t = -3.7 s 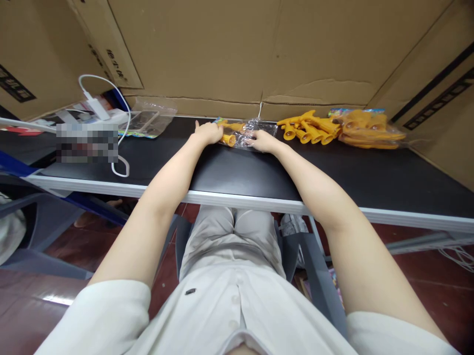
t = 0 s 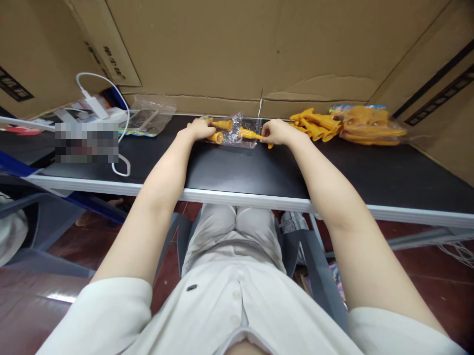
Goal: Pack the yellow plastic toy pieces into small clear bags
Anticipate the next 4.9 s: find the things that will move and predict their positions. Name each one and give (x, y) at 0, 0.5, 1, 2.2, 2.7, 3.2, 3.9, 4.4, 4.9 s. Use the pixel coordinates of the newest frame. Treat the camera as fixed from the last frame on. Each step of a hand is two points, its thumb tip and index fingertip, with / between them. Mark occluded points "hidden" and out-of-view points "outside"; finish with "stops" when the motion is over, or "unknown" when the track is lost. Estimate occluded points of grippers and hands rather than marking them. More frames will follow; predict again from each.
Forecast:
yellow plastic toy piece: (256, 136) (253, 128) (252, 129) (239, 124) stops
left hand: (215, 131)/(217, 126) (221, 132)/(226, 127) (222, 130)/(225, 130) (219, 120)/(224, 127) unknown
right hand: (261, 142)/(260, 139) (256, 131)/(259, 130) (255, 130)/(259, 129) (244, 136)/(243, 121) (251, 136)/(250, 132) (262, 129)/(261, 129) (236, 142)/(239, 137) (235, 146)/(232, 141) (239, 136)/(239, 132)

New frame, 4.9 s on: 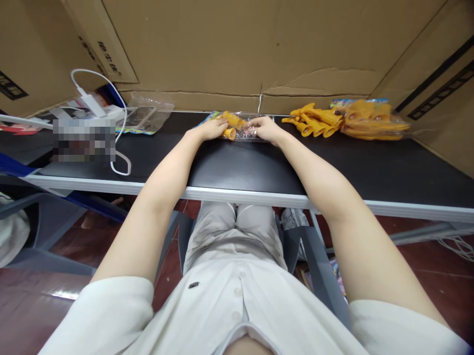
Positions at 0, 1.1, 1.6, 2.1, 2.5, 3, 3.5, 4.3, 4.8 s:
yellow plastic toy piece: (298, 120) (288, 120) (287, 118) (286, 116) (277, 128) (264, 127) (250, 126) (242, 129) (235, 127)
left hand: (227, 125)/(231, 122) (220, 122)/(220, 120) (220, 122)/(221, 119) (220, 122)/(222, 119) (220, 122)/(223, 120) (221, 123)/(222, 120) (225, 121)/(229, 119) (221, 110)/(221, 114) (219, 111)/(221, 114)
right hand: (239, 133)/(238, 128) (275, 133)/(277, 125) unknown

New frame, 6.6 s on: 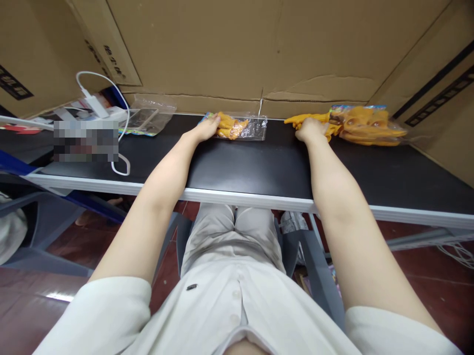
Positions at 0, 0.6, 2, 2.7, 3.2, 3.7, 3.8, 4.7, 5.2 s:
clear plastic bag with colorful header: (236, 127) (236, 127) (238, 129) (239, 131) (238, 131) (240, 130) (240, 130) (241, 131) (239, 137)
yellow plastic toy piece: (304, 126) (291, 115) (255, 127) (242, 134) (239, 136) (238, 136) (238, 136) hidden hidden
left hand: (220, 115)/(218, 115) (220, 115)/(219, 114) (224, 118)/(228, 116) (230, 108)/(236, 118) (232, 108)/(237, 119) (229, 108)/(237, 115) (228, 108)/(237, 114) (229, 116)/(229, 118) (224, 124)/(225, 118)
right hand: (289, 124)/(292, 128) (295, 108)/(300, 100) (262, 136)/(261, 128) (253, 136)/(256, 131) (251, 130)/(253, 122) (255, 131)/(257, 125) (255, 131)/(256, 125) (243, 127)/(255, 127) (262, 125)/(264, 120)

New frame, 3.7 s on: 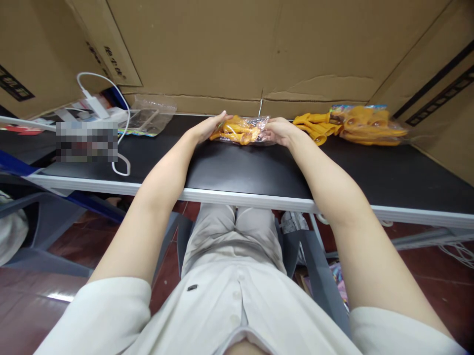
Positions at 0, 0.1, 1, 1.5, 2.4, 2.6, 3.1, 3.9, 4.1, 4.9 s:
clear plastic bag with colorful header: (240, 130) (240, 130) (241, 131) (239, 137) (240, 147) (238, 149) (236, 148) (236, 152) (237, 151) (235, 148)
left hand: (229, 108)/(237, 115) (229, 108)/(237, 114) (229, 117)/(229, 118) (224, 124)/(225, 118) (224, 125)/(224, 123) (223, 130)/(221, 128) (223, 125)/(222, 126) (215, 135)/(221, 132) (214, 136)/(220, 135) (228, 123)/(231, 125)
right hand: (255, 131)/(257, 125) (255, 131)/(256, 125) (243, 127)/(255, 127) (262, 125)/(264, 120) (260, 130)/(263, 121) (256, 131)/(258, 125) (256, 131)/(258, 127) (262, 138)/(260, 132) (265, 137)/(261, 136) (248, 133)/(253, 132)

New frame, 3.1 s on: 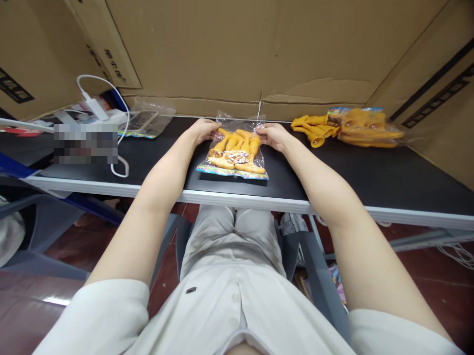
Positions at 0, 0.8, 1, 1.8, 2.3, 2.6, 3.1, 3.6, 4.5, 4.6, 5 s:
clear plastic bag with colorful header: (235, 150) (235, 154) (236, 153) (234, 150) (258, 120) (347, 77) (362, 95) (375, 111) stops
left hand: (222, 127)/(221, 128) (214, 137)/(220, 134) (213, 137)/(219, 136) (227, 125)/(230, 127) (222, 117)/(224, 116) (217, 120)/(223, 120) (217, 124)/(223, 123) (218, 125)/(223, 124) (187, 130)/(171, 120) (185, 132)/(167, 126) (192, 129)/(176, 121)
right hand: (255, 133)/(257, 129) (261, 140)/(259, 134) (263, 139)/(259, 138) (247, 135)/(252, 134) (276, 105)/(274, 108) (362, 86)/(336, 89) unknown

